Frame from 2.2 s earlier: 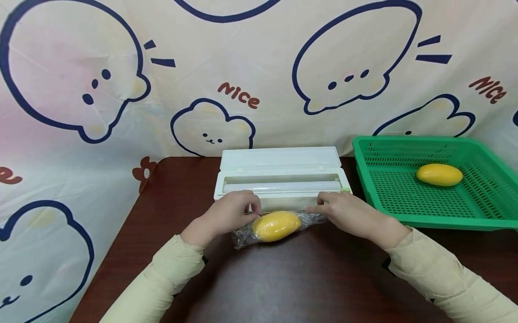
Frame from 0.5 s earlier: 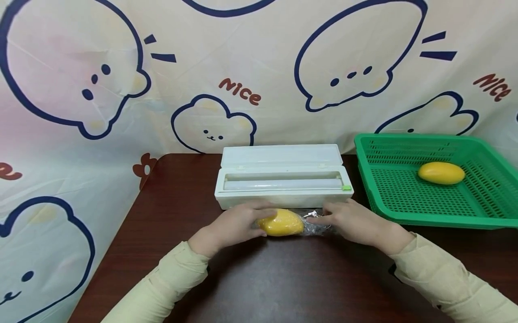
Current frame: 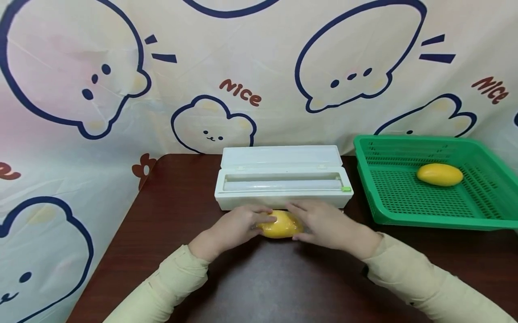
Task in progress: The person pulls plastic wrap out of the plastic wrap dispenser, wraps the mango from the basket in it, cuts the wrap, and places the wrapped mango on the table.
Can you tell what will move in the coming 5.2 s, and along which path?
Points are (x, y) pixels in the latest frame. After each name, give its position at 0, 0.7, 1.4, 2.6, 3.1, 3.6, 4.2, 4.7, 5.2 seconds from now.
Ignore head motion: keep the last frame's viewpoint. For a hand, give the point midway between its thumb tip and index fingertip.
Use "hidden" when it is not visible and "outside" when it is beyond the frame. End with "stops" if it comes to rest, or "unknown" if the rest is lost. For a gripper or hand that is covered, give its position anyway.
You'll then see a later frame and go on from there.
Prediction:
left hand: (264, 226) (260, 228) (256, 222) (254, 208) (263, 205) (268, 210) (264, 206) (260, 200) (266, 201)
right hand: (285, 220) (284, 222) (287, 215) (291, 216) (290, 220) (290, 223) (291, 225) (303, 214) (299, 207)

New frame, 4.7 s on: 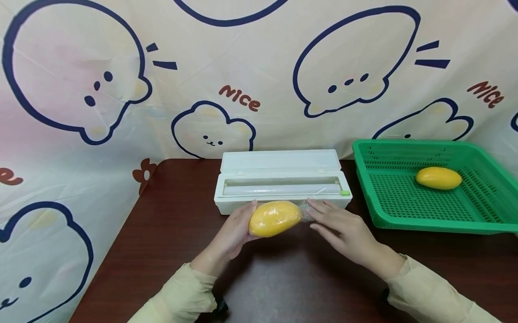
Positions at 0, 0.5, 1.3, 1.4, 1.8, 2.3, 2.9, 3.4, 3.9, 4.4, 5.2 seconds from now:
yellow mango in plastic wrap: (275, 219) (283, 219) (290, 228) (291, 229) (293, 231) (293, 231) (289, 231) (291, 234) (293, 237) (285, 231) (288, 235)
left hand: (259, 204) (265, 205) (274, 213) (276, 215) (280, 213) (284, 214) (278, 213) (276, 211) (278, 212) (267, 211) (276, 218)

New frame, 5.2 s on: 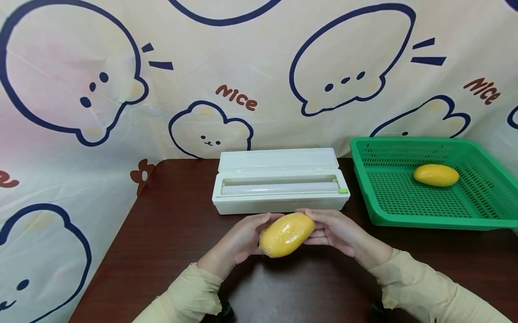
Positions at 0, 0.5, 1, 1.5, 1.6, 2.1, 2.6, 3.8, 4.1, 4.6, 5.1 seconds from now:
yellow mango in plastic wrap: (287, 234) (284, 240) (283, 241) (258, 239) (241, 235) (181, 203) (187, 203) (177, 204) stops
left hand: (274, 217) (276, 227) (282, 230) (255, 227) (239, 218) (176, 188) (182, 191) (217, 188) (219, 196) (225, 193) (223, 191)
right hand: (295, 213) (290, 217) (285, 220) (281, 217) (285, 219) (296, 221) (301, 224) (324, 187) (327, 190) (327, 191) (327, 185)

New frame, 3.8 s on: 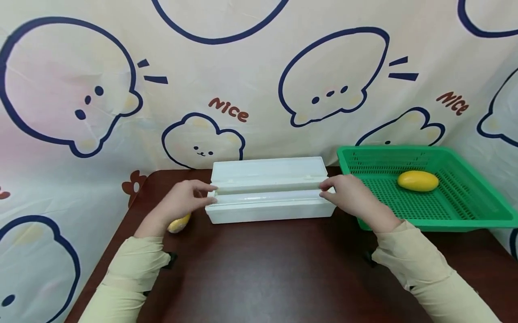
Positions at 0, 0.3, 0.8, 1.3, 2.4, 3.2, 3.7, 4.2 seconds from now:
clear plastic wrap sheet: hidden hidden (272, 197) (272, 195) (271, 187) (271, 182) stops
left hand: (210, 196) (213, 204) (218, 201) (216, 199) (212, 186) (208, 177) (206, 173) (203, 170)
right hand: (314, 192) (317, 196) (317, 197) (317, 191) (320, 181) (325, 173) (329, 168) (332, 164)

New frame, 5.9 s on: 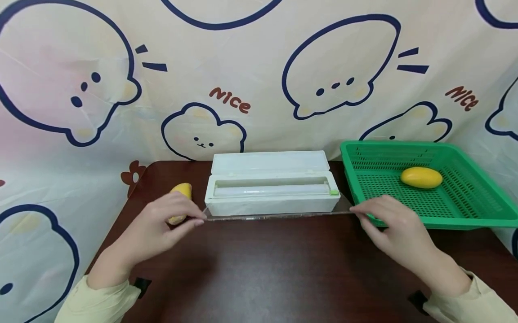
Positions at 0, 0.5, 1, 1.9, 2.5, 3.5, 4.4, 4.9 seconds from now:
yellow mango: (422, 178) (422, 178) (422, 178) (422, 178) (422, 178) (416, 176) (413, 169) (397, 165)
clear plastic wrap sheet: (275, 205) (277, 232) stops
left hand: (199, 225) (211, 263) stops
right hand: (348, 213) (335, 258) (330, 260) (342, 261) (397, 159) (411, 181) (398, 170) (385, 167)

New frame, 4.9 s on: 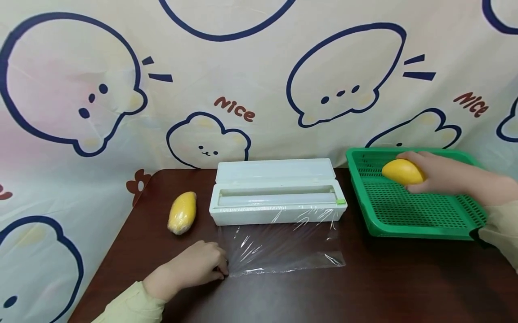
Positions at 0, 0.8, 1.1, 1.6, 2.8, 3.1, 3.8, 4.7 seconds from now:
yellow mango: (405, 173) (300, 231) (275, 249) (273, 251) (268, 245) stops
clear plastic wrap sheet: (281, 245) (274, 248) (276, 242) (269, 238) (257, 237) (256, 237) (275, 237) (276, 237)
left hand: (218, 276) (219, 277) (220, 278) (219, 278) (224, 272) (230, 265) (256, 243) (258, 250)
right hand: (393, 175) (291, 230) (266, 246) stops

